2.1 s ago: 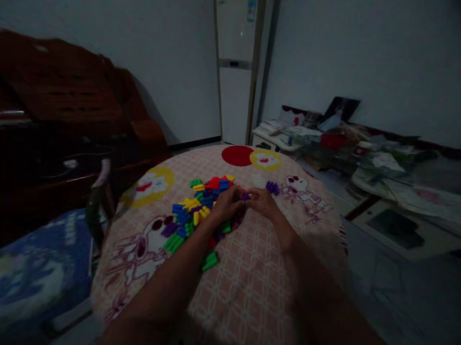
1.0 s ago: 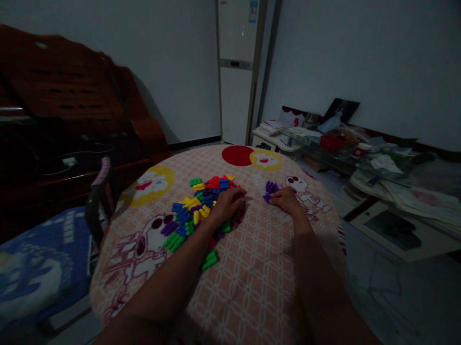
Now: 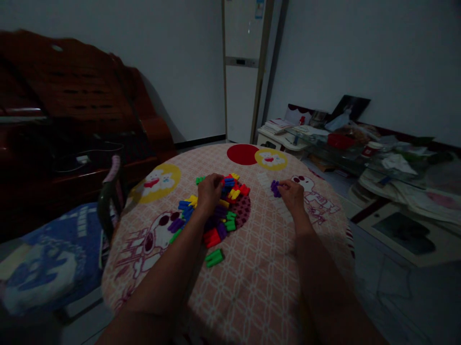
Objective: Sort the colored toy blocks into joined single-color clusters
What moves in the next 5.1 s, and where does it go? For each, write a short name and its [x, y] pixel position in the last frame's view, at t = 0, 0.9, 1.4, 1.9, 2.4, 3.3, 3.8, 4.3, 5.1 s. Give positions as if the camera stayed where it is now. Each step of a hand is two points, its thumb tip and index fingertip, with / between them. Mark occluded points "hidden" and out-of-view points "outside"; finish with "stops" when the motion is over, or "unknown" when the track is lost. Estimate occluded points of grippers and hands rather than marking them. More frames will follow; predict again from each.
purple toy block: hidden hidden hidden hidden hidden [245, 196] [262, 188] [274, 185] hidden
left hand: [221, 184]/[224, 179] [236, 192]/[244, 187] [218, 201]/[220, 195] [228, 194]/[232, 193] [235, 201]/[237, 199] [242, 200]/[245, 193] [240, 193]/[242, 187] [225, 197]/[227, 196] [223, 200]/[228, 200]
right hand: [279, 187]/[277, 185] [269, 190]/[266, 191] [269, 189]/[266, 190] [254, 195]/[252, 195] [253, 199]/[250, 198] [247, 201]/[246, 200] [265, 187]/[265, 188] [274, 189]/[275, 189] [263, 188]/[262, 190]

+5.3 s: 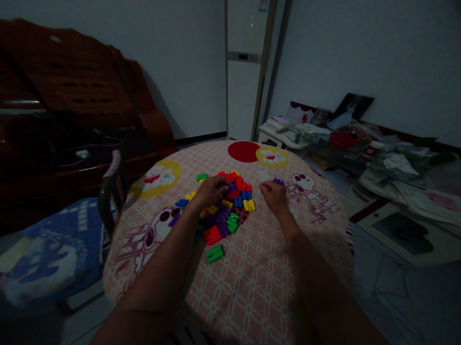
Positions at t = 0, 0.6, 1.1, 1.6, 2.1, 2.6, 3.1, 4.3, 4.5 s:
purple toy block: [230, 189] [257, 182] [272, 179] hidden hidden hidden hidden hidden hidden
purple toy block: hidden hidden hidden hidden [234, 205] [245, 193] [270, 183] hidden hidden
left hand: [226, 189]/[230, 188] [239, 190]/[240, 187] [232, 188]/[233, 186] [223, 210]/[229, 203] [227, 203]/[231, 203] [233, 194]/[235, 191] [228, 195]/[230, 193] [229, 193]/[227, 199] [233, 190]/[231, 195]
right hand: [260, 186]/[258, 189] [259, 181]/[260, 186] [270, 181]/[273, 182] [270, 180]/[271, 181] [235, 198]/[235, 203] [250, 188]/[250, 191] [270, 185]/[274, 186] [237, 198]/[238, 204] [233, 202]/[238, 207]

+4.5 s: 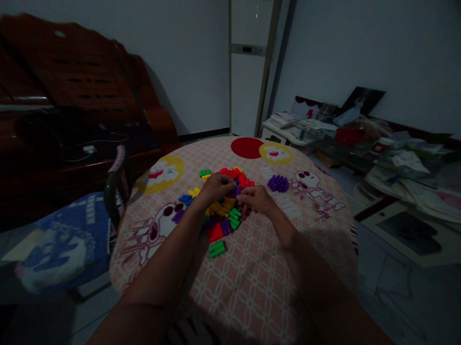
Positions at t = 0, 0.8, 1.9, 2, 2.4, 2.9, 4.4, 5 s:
purple toy block: [238, 190] [281, 188] hidden hidden hidden hidden hidden hidden
purple toy block: hidden hidden hidden hidden [239, 185] [241, 197] [289, 185] hidden
left hand: [236, 186]/[233, 191] [223, 195]/[224, 194] [215, 169]/[213, 171] [219, 173]/[217, 175] [236, 186]/[234, 184] [238, 192]/[239, 190] [212, 170]/[210, 170] [201, 203]/[208, 199]
right hand: [236, 198]/[240, 203] [283, 189]/[284, 190] [210, 220]/[214, 219] [216, 207]/[219, 210] [243, 182]/[242, 186] [240, 191]/[240, 195] [284, 193]/[284, 179] [294, 179]/[290, 173]

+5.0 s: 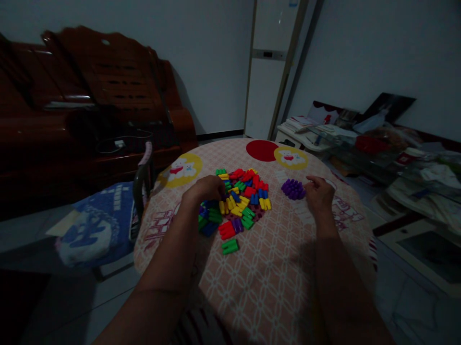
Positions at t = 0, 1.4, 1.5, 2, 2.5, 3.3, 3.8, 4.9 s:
purple toy block: [195, 211] [195, 211] [195, 211] [195, 211] [195, 211] [187, 204] [304, 180] hidden
left hand: [217, 200]/[223, 197] [240, 173]/[238, 172] [230, 168]/[228, 166] [198, 152]/[198, 151] [183, 147]/[184, 146] [188, 146]/[189, 146] [196, 149]/[196, 148] [193, 148]/[193, 148]
right hand: [310, 184]/[306, 178] [283, 189]/[283, 191] [283, 190]/[284, 192] [241, 203]/[240, 206] [228, 204]/[223, 204] [194, 210]/[188, 212] [307, 177]/[308, 177] [237, 228]/[233, 221]

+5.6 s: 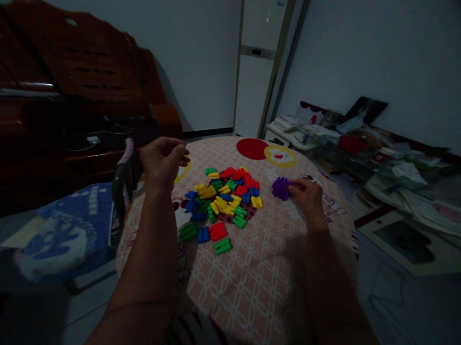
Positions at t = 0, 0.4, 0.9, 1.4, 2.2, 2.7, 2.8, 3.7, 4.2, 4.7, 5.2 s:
yellow toy block: hidden hidden hidden hidden hidden hidden hidden [240, 183] [255, 185] [291, 179] [317, 188]
left hand: [186, 146]/[184, 147] [186, 147]/[187, 146] [187, 147]/[187, 147] [189, 149]/[189, 148] [206, 176]/[205, 176] [224, 190]/[226, 184] [226, 186]/[229, 182] [237, 181]/[240, 175] [249, 183]/[253, 181] [249, 184]/[250, 182] [236, 182]/[238, 180]
right hand: [289, 187]/[287, 183] [297, 198]/[293, 196] [294, 199]/[296, 189] [285, 197]/[288, 193] [302, 192]/[301, 187] [296, 189]/[292, 185] [292, 189]/[288, 185] [255, 193]/[253, 191] [251, 191]/[251, 189] [285, 182]/[287, 178] [314, 190]/[315, 188]

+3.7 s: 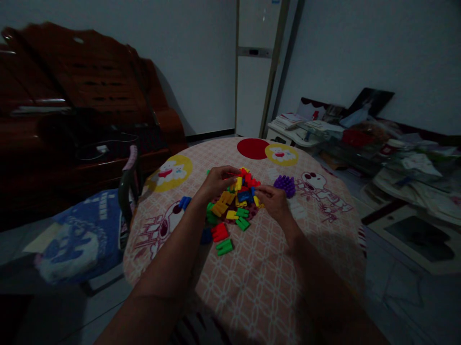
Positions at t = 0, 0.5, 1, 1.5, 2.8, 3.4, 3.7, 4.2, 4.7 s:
yellow toy block: [238, 183] [254, 185] [291, 177] [319, 185] stops
yellow toy block: hidden hidden hidden hidden [230, 183] [247, 189] [271, 173] [318, 181] [317, 184]
left hand: [237, 181]/[240, 175] [249, 183]/[253, 181] [249, 184]/[250, 182] [236, 183]/[238, 181] [232, 187]/[234, 186] [243, 193]/[240, 195] [239, 197]/[238, 193] [227, 209]/[228, 205] [229, 210]/[231, 205]
right hand: [255, 192]/[253, 191] [250, 191]/[251, 189] [286, 181]/[288, 176] [317, 187]/[318, 185] [251, 192]/[249, 190] [250, 193]/[248, 194] [273, 179]/[270, 181] [319, 187]/[320, 187] [317, 188]/[318, 190]

